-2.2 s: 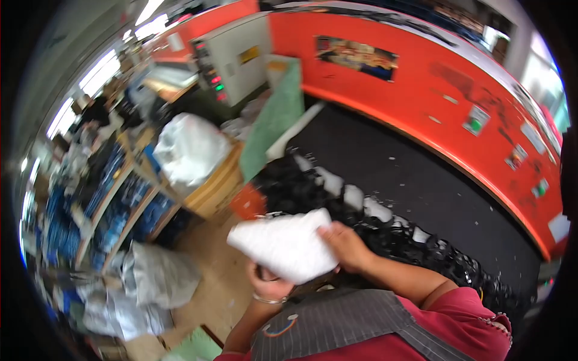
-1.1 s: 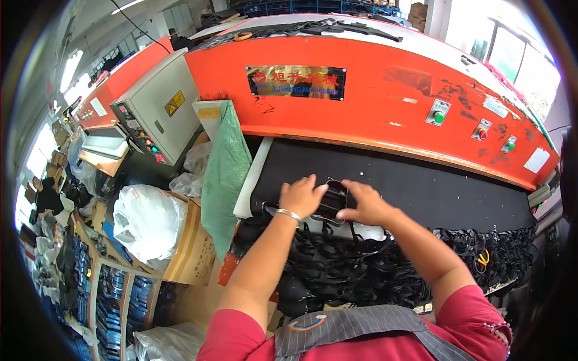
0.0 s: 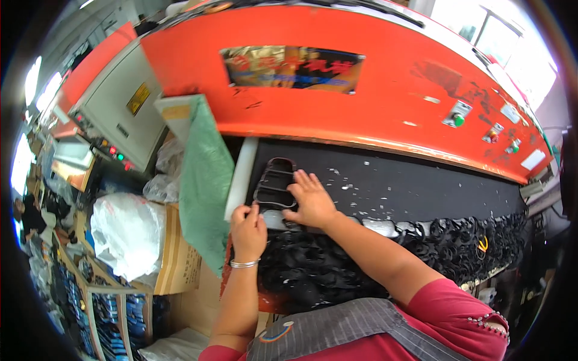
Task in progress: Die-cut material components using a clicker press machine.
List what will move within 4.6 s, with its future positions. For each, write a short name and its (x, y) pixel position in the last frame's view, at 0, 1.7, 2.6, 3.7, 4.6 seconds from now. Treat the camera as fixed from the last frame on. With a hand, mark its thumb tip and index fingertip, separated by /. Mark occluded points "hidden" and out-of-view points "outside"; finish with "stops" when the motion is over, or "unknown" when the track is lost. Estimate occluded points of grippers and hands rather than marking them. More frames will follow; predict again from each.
sliding press table with black fabric: (384, 190) (360, 154) (392, 181) stops
tangle of black fabric scraps: (370, 257) (370, 257) (370, 257) (349, 256) (340, 265)
left hand: (262, 217)/(257, 204) (418, 243)/(412, 245) (244, 261)/(247, 258) (186, 221)/(188, 216) (224, 243)/(217, 232)
right hand: (288, 213)/(292, 188) (498, 115)/(498, 98) (250, 214)/(267, 196) (335, 267)/(322, 237) (254, 212)/(266, 200)

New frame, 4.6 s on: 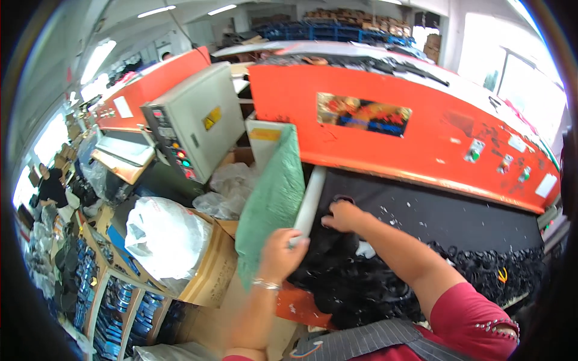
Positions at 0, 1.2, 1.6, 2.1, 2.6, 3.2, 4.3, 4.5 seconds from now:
metal cutting die: (341, 206) (343, 194) (345, 189) (355, 190) (368, 192) (385, 194) (384, 202) (415, 197)
left hand: (305, 242)/(300, 234) (321, 220)/(324, 218) (325, 217)/(324, 214) (328, 213)/(326, 209) (343, 220)/(338, 206) (354, 212)/(337, 208) (339, 226)/(351, 217) (353, 206)/(357, 196)
right hand: (324, 225)/(332, 218) (330, 226)/(333, 214) (329, 222)/(331, 208) (330, 193)/(339, 177) (349, 181)/(352, 185) (376, 225)/(384, 215) (366, 234)/(377, 225) (402, 220)/(411, 198)

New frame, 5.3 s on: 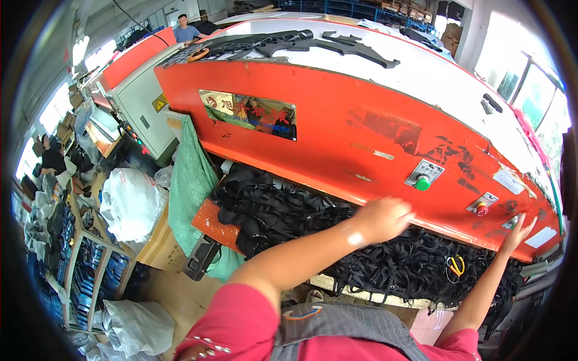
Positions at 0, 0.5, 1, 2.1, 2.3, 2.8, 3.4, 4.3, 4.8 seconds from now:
metal cutting die: (234, 185) (234, 185) (234, 185) (269, 183) (271, 182) (268, 184) (271, 180) (280, 207) (280, 207)
green-handled hammer: hidden hidden hidden hidden hidden hidden (551, 175) (558, 186) (556, 173)
sliding press table with black fabric: (357, 221) (363, 221) (378, 220) stops
left hand: (412, 216)/(401, 218) (310, 262)/(300, 264) (254, 239)/(253, 233) (269, 203)/(265, 202) (269, 204)/(265, 203) (264, 206)/(261, 202) (266, 207)/(265, 205) (260, 292)/(249, 278) outside/(262, 356)
right hand: (525, 217)/(535, 218) (321, 289)/(331, 276) (270, 227)/(273, 218) (267, 182)/(270, 180) (265, 184)/(267, 183) (263, 182)/(267, 177) (273, 206)/(270, 190) (560, 207)/(560, 210) unknown

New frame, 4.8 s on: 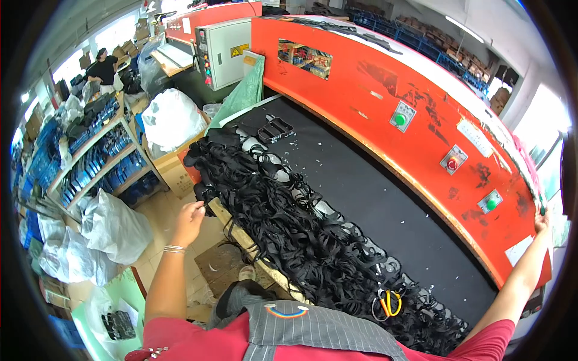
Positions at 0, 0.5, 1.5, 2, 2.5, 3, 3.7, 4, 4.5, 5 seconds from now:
metal cutting die: (275, 130) (275, 130) (271, 116) (278, 122) (272, 117) (271, 114) (296, 93) (290, 122) (288, 118) (279, 105)
green-handled hammer: (540, 200) (521, 189) (304, 141) (307, 137) (378, 79) (430, 73) stops
left hand: (202, 210)/(202, 202) (177, 178)/(178, 176) (247, 105)/(249, 99) (263, 123)/(259, 118) (259, 122)/(255, 115) (260, 120)/(258, 113) (268, 117)/(272, 111) (266, 118)/(271, 118) (268, 118)/(272, 118) (302, 117)/(306, 116)
right hand: (549, 203)/(543, 201) (513, 182)/(508, 169) (263, 150)/(274, 156) (276, 143)/(287, 151) (333, 64)/(332, 72) (282, 89)/(276, 81) (299, 89)/(301, 90) (292, 123)/(308, 123) (277, 133)/(293, 127) (405, 165)/(422, 164)

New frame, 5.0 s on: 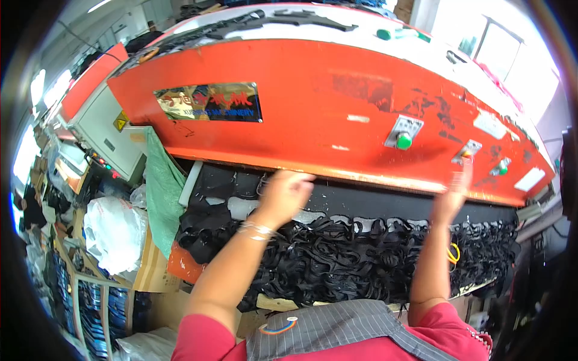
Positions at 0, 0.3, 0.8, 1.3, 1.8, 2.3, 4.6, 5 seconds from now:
metal cutting die: (268, 183) (268, 183) (268, 183) (268, 183) (303, 150) (310, 145) hidden hidden
sliding press table with black fabric: (357, 203) (357, 203) (358, 188) (353, 168) (364, 142) (364, 142) (335, 172) (331, 178)
left hand: (312, 182)/(312, 175) (426, 148)/(415, 155) (313, 239)/(304, 243) (313, 249)/(306, 250) (295, 174)/(290, 166) (303, 174)/(296, 156) (382, 211)/(371, 215) (374, 232)/(366, 234)
right hand: (454, 171)/(464, 155) (519, 151)/(524, 160) (347, 261)/(355, 241) (332, 248)/(343, 240) (277, 158)/(293, 165) (306, 128)/(307, 142) unknown

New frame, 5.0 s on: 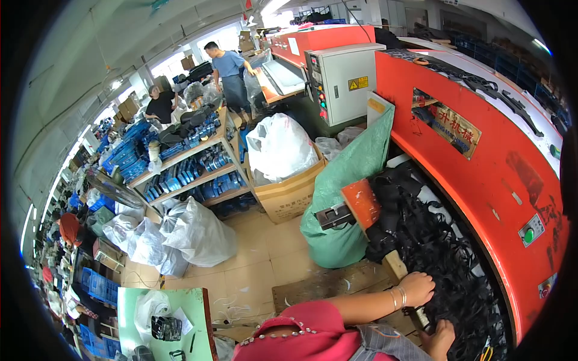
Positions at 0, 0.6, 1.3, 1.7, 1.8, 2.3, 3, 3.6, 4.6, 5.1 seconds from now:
metal cutting die: hidden (444, 247) (429, 247) (424, 252) (427, 255) (444, 249) (447, 259) (440, 258) hidden hidden
sliding press table with black fabric: (447, 230) (426, 229) (426, 229) (426, 229) (426, 229) (426, 229) (426, 229) (426, 229) (426, 229) (430, 254)
left hand: (431, 294)/(426, 291) (426, 264)/(429, 257) (413, 262)/(414, 258) (411, 268)/(413, 261) (416, 267)/(418, 260) (416, 272)/(424, 238) (412, 258)/(421, 252) (410, 253)/(421, 251) (491, 308)/(481, 304) (410, 317)/(406, 314)
right hand: (425, 333)/(438, 326) (432, 276)/(445, 254) (411, 274)/(423, 261) (430, 258)/(426, 232) (433, 259)/(424, 236) (451, 236)/(451, 231) (428, 278)/(448, 270) (420, 276)/(441, 268) unknown

